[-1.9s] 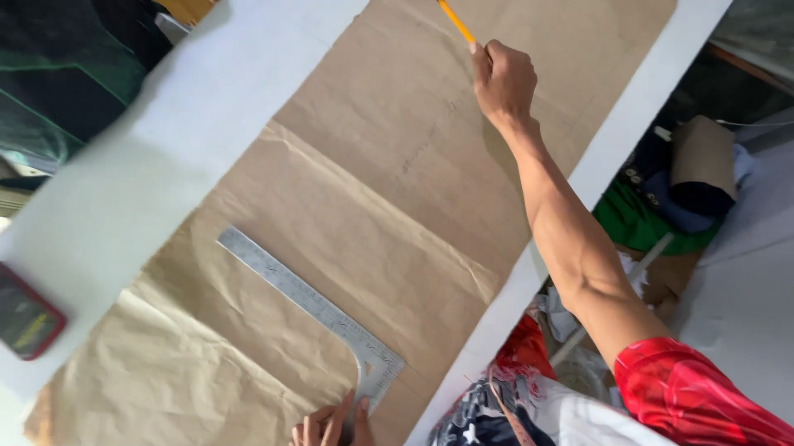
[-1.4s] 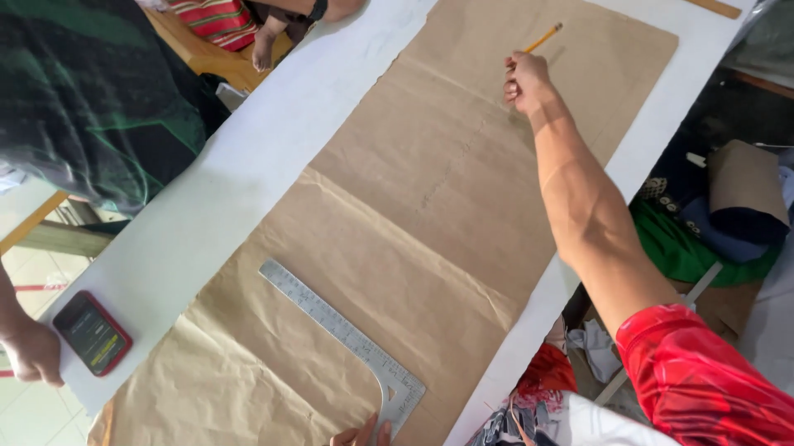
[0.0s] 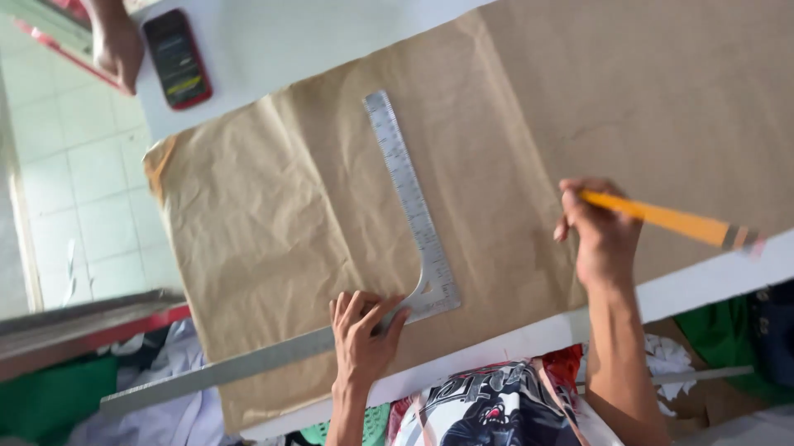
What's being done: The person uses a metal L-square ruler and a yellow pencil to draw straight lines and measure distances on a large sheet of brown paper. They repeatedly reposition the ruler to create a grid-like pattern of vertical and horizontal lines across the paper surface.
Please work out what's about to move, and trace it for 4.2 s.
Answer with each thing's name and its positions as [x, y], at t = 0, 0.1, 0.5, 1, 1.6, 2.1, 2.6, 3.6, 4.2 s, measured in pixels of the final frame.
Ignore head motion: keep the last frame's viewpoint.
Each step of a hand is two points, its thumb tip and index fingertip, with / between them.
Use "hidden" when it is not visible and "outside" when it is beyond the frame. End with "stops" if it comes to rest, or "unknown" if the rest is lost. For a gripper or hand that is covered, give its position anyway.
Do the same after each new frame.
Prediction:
yellow pencil: [664, 218] [581, 288] [504, 338] [507, 336] [507, 329] [506, 322] stops
left hand: [408, 308]/[404, 299] [407, 307]/[403, 298] [405, 302]/[400, 295] [402, 268]/[390, 250] [411, 196]/[390, 147] [414, 196]/[391, 147] [410, 198]/[387, 156] unknown
right hand: [576, 192]/[570, 192] [526, 238]/[523, 236] [454, 295]/[444, 283] [454, 289]/[446, 279] [451, 290]/[451, 277] [454, 292]/[455, 273] [458, 288]/[459, 270] [456, 289]/[460, 268] [453, 301]/[461, 268]

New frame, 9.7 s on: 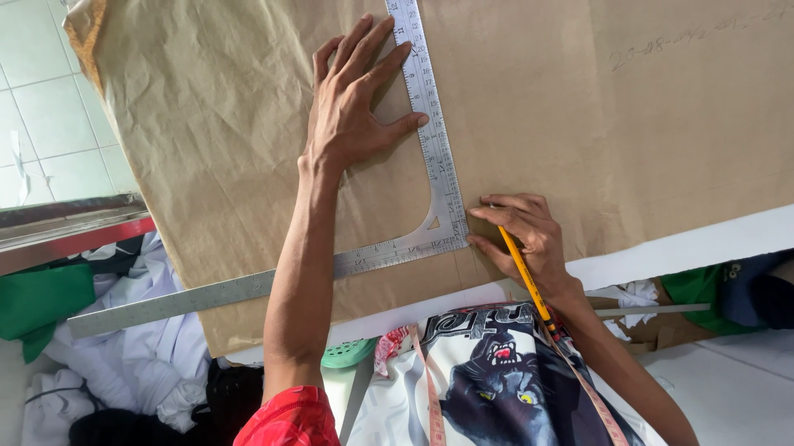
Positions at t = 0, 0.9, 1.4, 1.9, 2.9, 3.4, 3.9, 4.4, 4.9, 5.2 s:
yellow pencil: [525, 274] [525, 271] [525, 273] [522, 273] [519, 278] [515, 271] [516, 272] [523, 280] [717, 324] [715, 331]
metal L-square ruler: [445, 191] [445, 191] [444, 192] [443, 194] [442, 189] [439, 185] [439, 181] stops
right hand: [468, 237]/[476, 210] [471, 230]/[474, 212] [467, 237]/[475, 211] [465, 238]/[472, 211] [465, 232]/[463, 219] [465, 234]/[461, 218] [465, 230]/[460, 216] [472, 241]/[475, 216] [722, 232]/[702, 224] [724, 240]/[708, 237]

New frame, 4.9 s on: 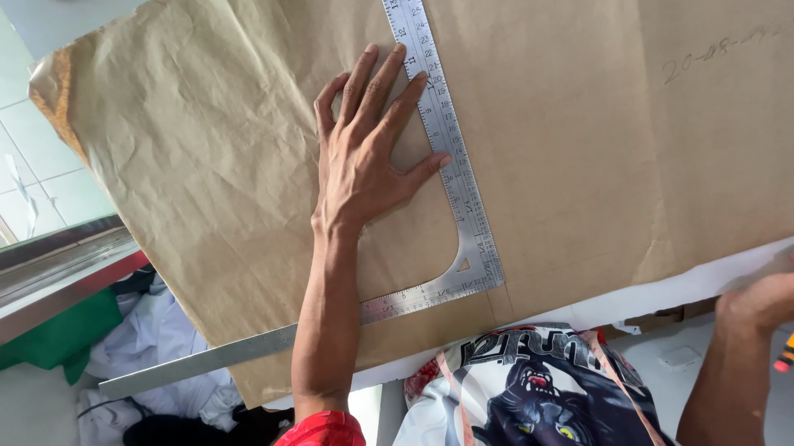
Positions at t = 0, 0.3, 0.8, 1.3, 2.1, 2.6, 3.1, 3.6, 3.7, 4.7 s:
yellow pencil: [788, 351] [778, 347] [788, 287] [791, 283] outside outside [613, 228] [599, 272] outside outside
left hand: [453, 152]/[425, 78] [454, 152]/[425, 76] [451, 156]/[432, 80] [454, 152]/[434, 77] [455, 152]/[435, 75] [445, 159]/[419, 81] [441, 164]/[413, 90] stops
right hand: [793, 248]/[768, 236] [789, 246]/[769, 242] outside outside outside outside [667, 282]/[651, 294] [673, 320]/[655, 311] outside outside

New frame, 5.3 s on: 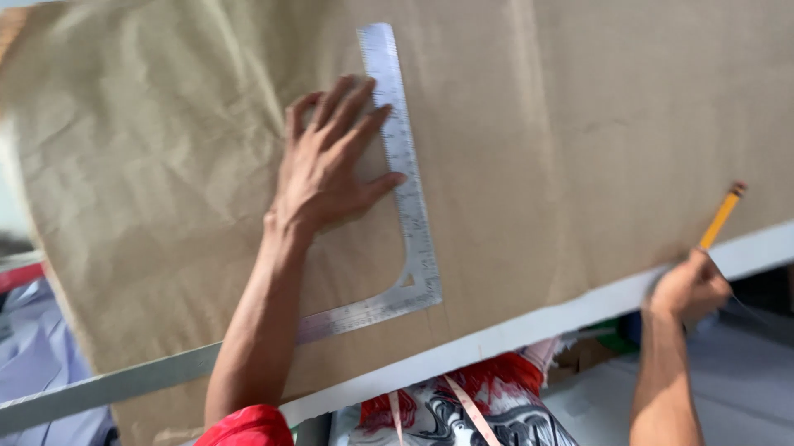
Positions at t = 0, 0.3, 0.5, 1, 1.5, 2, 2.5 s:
yellow pencil: [720, 221] [720, 222] [718, 223] [722, 225] [717, 230] [650, 179] [537, 92]
right hand: [700, 255]/[687, 272] [699, 257]/[685, 281] [698, 255]/[681, 273] [702, 257]/[693, 283] [701, 256]/[690, 277] [726, 250]/[709, 253] [593, 25]/[565, 23]

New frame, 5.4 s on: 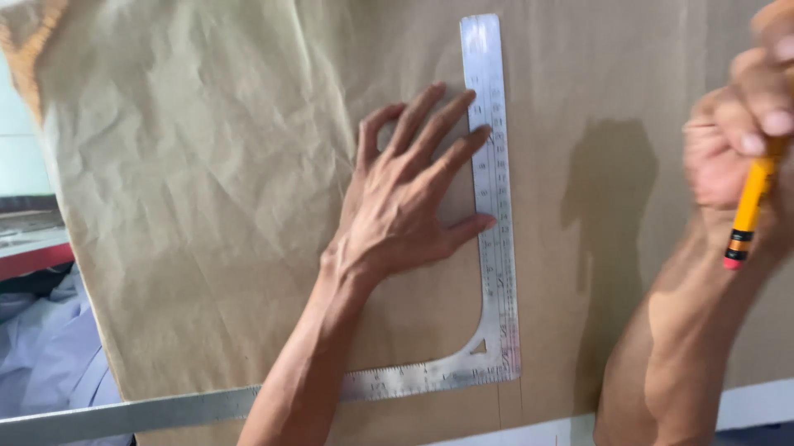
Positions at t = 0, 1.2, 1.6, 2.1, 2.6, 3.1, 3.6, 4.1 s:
yellow pencil: [752, 198] [650, 48] [640, 57] [654, 48] [678, 39] [635, 66] [626, 70] [625, 69]
metal L-square ruler: [499, 310] [501, 273] [505, 258] [527, 241] [539, 248] [526, 252] [520, 263] [520, 264]
left hand: [486, 226]/[484, 136] [491, 212]/[488, 127] [497, 201]/[490, 126] [510, 199]/[499, 120] [513, 202]/[497, 134] [507, 203]/[497, 128] stops
right hand: [781, 58]/[776, 55] [534, 25]/[568, 60] [534, 28]/[563, 62] [559, 7]/[582, 43] outside/[586, 36] [547, 36]/[580, 65] [539, 42]/[564, 75] [538, 43]/[564, 74]

